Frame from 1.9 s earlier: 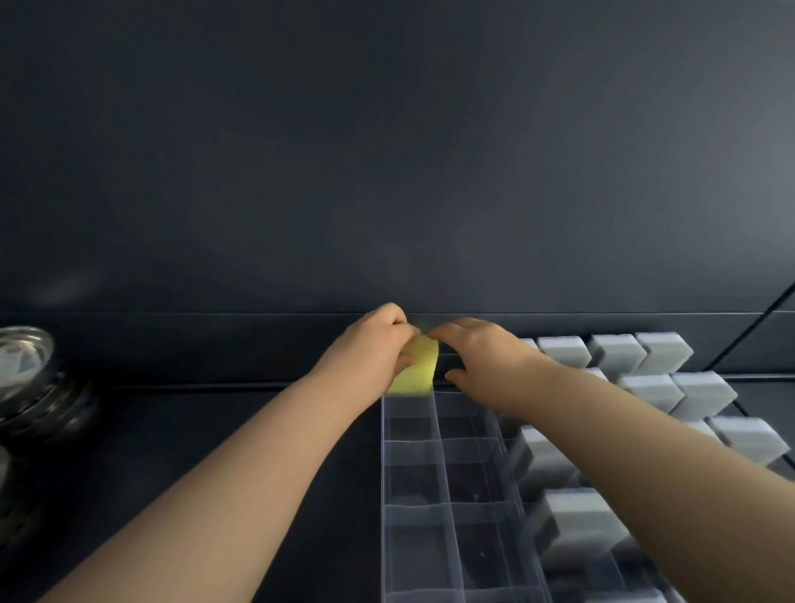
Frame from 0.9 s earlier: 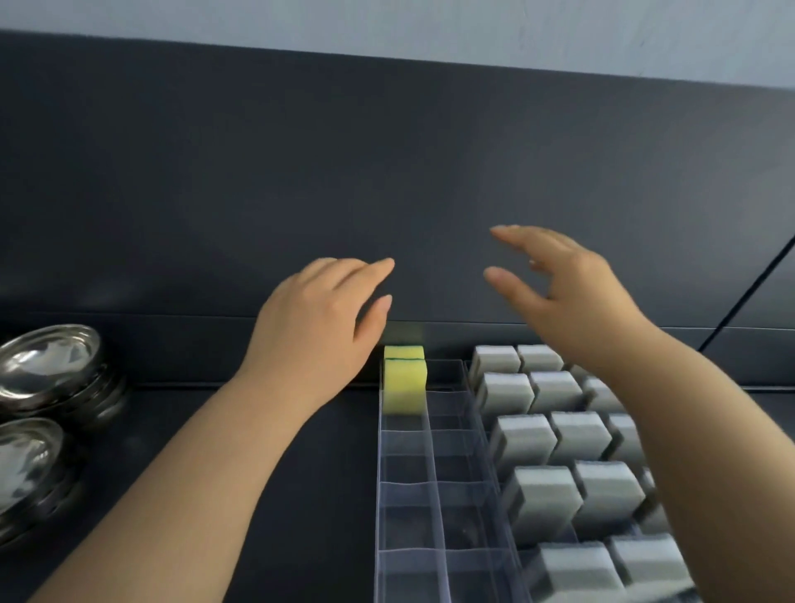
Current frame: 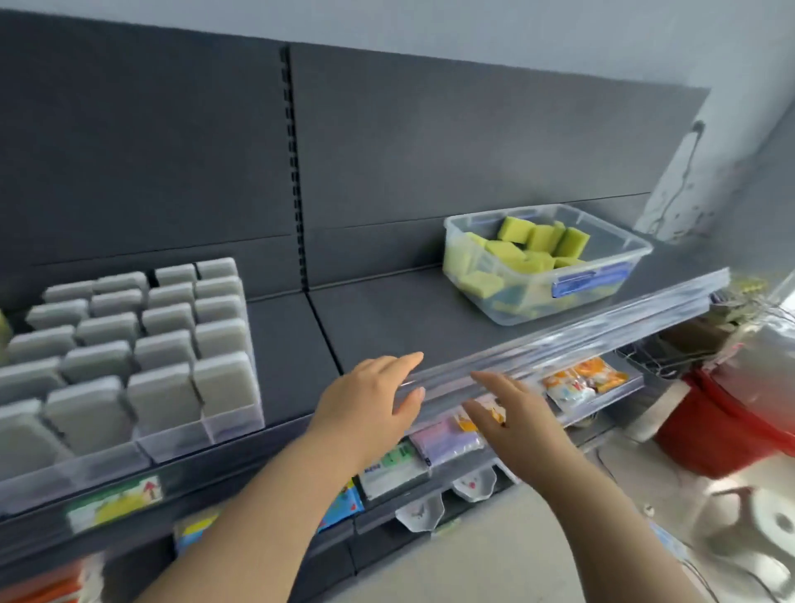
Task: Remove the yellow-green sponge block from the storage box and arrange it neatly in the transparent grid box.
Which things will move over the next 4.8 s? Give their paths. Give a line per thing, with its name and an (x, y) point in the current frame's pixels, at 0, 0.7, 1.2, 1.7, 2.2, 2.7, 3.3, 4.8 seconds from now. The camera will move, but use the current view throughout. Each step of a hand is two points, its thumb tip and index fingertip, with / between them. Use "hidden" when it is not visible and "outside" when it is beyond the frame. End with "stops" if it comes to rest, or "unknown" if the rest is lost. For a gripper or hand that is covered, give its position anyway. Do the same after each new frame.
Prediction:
yellow-green sponge: (543, 239) (543, 239) (543, 239) (544, 234) (580, 214) (613, 226) (592, 222) (357, 315)
yellow-green sponge: (515, 230) (515, 230) (515, 230) (515, 230) (515, 230) (495, 222) (520, 215) (332, 404)
left hand: (423, 376)/(427, 337) (609, 293)/(608, 282) (573, 218)/(571, 202) (533, 228)/(524, 212) (562, 207)/(555, 193) (516, 228)/(519, 221) (525, 216)/(523, 198) (364, 414)/(317, 381)
right hand: (462, 400)/(466, 365) (624, 334)/(622, 316) (637, 221)/(626, 213) (540, 222)/(529, 213) (588, 210)/(578, 198) (621, 225)/(612, 211) (599, 219)/(588, 205) (382, 333)/(381, 297)

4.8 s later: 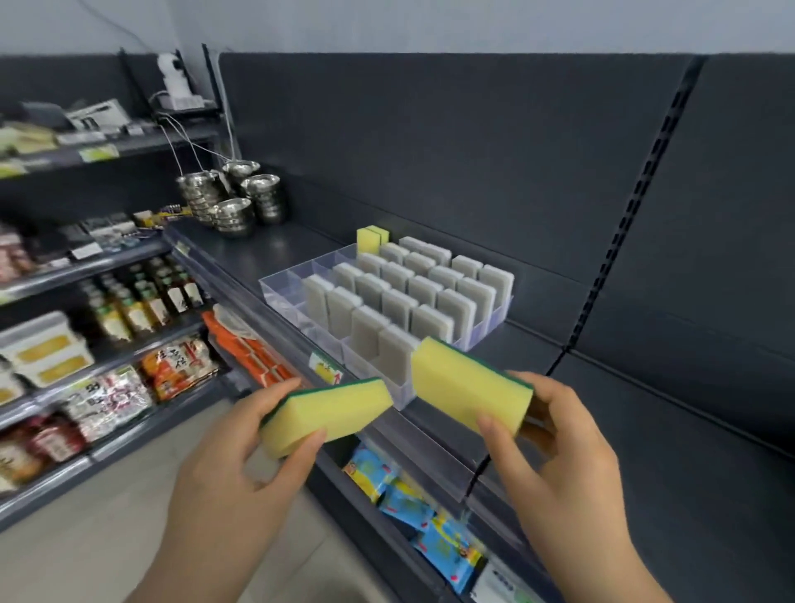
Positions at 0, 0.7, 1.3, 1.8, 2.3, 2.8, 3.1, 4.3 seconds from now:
yellow-green sponge: (470, 385) (424, 230) (421, 210) (390, 198) (389, 230) (387, 230) (385, 235) hidden
yellow-green sponge: (325, 414) (338, 239) (350, 190) (335, 189) (318, 191) (320, 194) (322, 197) (375, 221)
left hand: (327, 450)/(312, 379) (335, 251)/(331, 219) (344, 197)/(342, 168) (323, 186)/(331, 170) (308, 186)/(317, 174) (308, 190)/(319, 179) (310, 192)/(321, 182) (378, 216)/(391, 203)
right hand: (475, 428)/(497, 388) (433, 241)/(443, 205) (424, 213)/(444, 191) (389, 196)/(401, 180) (393, 224)/(399, 216) (392, 229)/(394, 218) (390, 231)/(396, 224) (388, 227)/(393, 209)

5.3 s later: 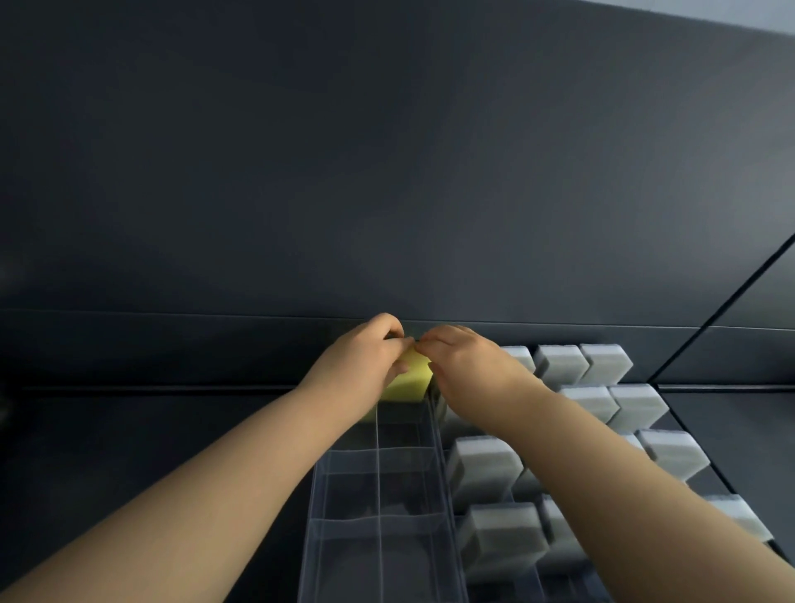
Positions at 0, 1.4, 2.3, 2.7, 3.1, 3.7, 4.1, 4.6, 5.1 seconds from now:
yellow-green sponge: (407, 377) (411, 395) stops
left hand: (409, 350)/(406, 337) (515, 429)/(501, 363) outside outside outside outside outside outside outside
right hand: (452, 381)/(423, 360) (649, 442)/(633, 368) outside outside outside outside outside outside outside

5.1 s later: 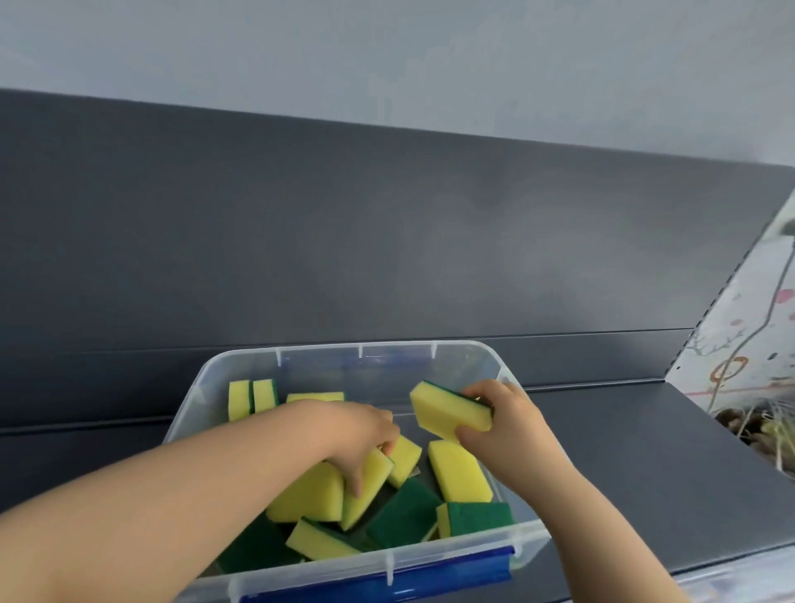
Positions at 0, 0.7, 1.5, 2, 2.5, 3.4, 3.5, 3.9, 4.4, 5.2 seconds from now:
yellow-green sponge: (450, 412) (424, 418) outside hidden hidden outside outside outside outside outside
yellow-green sponge: (368, 485) (313, 441) hidden hidden hidden outside outside outside outside outside
left hand: (363, 491)/(386, 449) (327, 462)/(310, 402) unknown
right hand: (461, 424)/(458, 385) (428, 444)/(442, 407) outside unknown

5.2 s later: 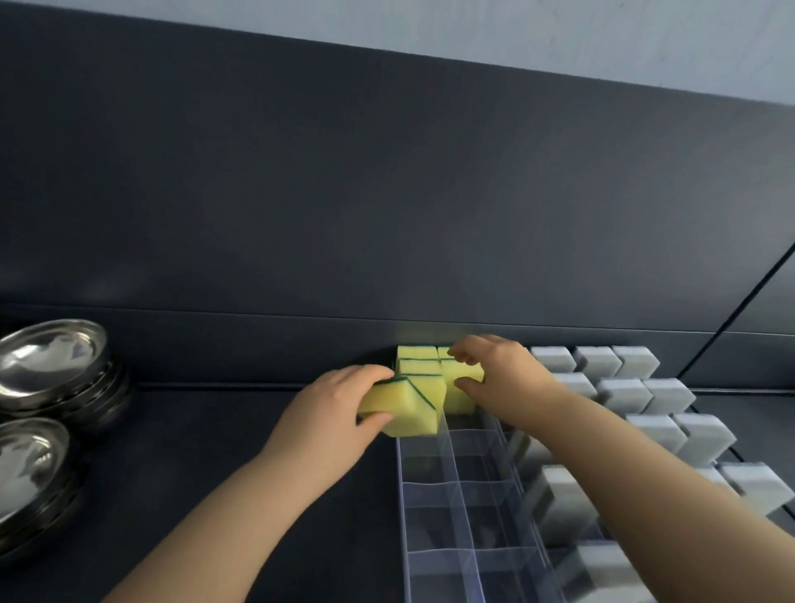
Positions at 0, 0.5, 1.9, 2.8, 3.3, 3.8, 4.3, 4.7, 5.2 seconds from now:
yellow-green sponge: (400, 407) (427, 398) (424, 425) (446, 425) (458, 425) stops
left hand: (391, 408)/(395, 361) (429, 384)/(428, 349) (385, 446)/(417, 408) (495, 415)/(492, 379) outside outside outside outside outside
right hand: (455, 374)/(446, 347) (450, 391)/(430, 346) (447, 411)/(426, 382) (635, 437)/(629, 388) outside outside outside outside outside

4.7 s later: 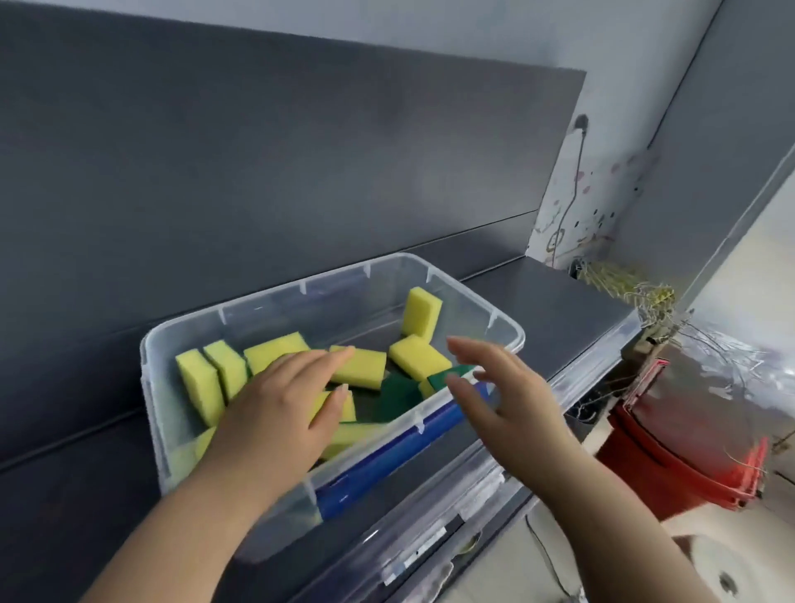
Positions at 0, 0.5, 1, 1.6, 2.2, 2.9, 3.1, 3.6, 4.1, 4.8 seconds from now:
yellow-green sponge: (421, 315) (421, 315) (418, 308) (425, 307) (423, 290) (384, 299) (236, 440) hidden hidden hidden
yellow-green sponge: (358, 367) (358, 367) (358, 367) (368, 370) (372, 364) (297, 342) (29, 567) hidden hidden hidden
yellow-green sponge: (419, 357) (419, 357) (426, 344) (425, 343) (432, 321) (425, 343) (421, 355) hidden hidden hidden
left hand: (342, 387)/(348, 352) (322, 355)/(315, 316) (314, 358)/(299, 326) (349, 358)/(360, 338) (378, 365)/(364, 334) (320, 351)/(299, 310) (94, 571)/(17, 543) unknown
right hand: (446, 377)/(439, 335) (404, 308)/(390, 292) (422, 300)/(395, 286) (434, 321)/(418, 285) (424, 304)/(418, 270) (376, 320)/(390, 254) (244, 464)/(248, 385) unknown

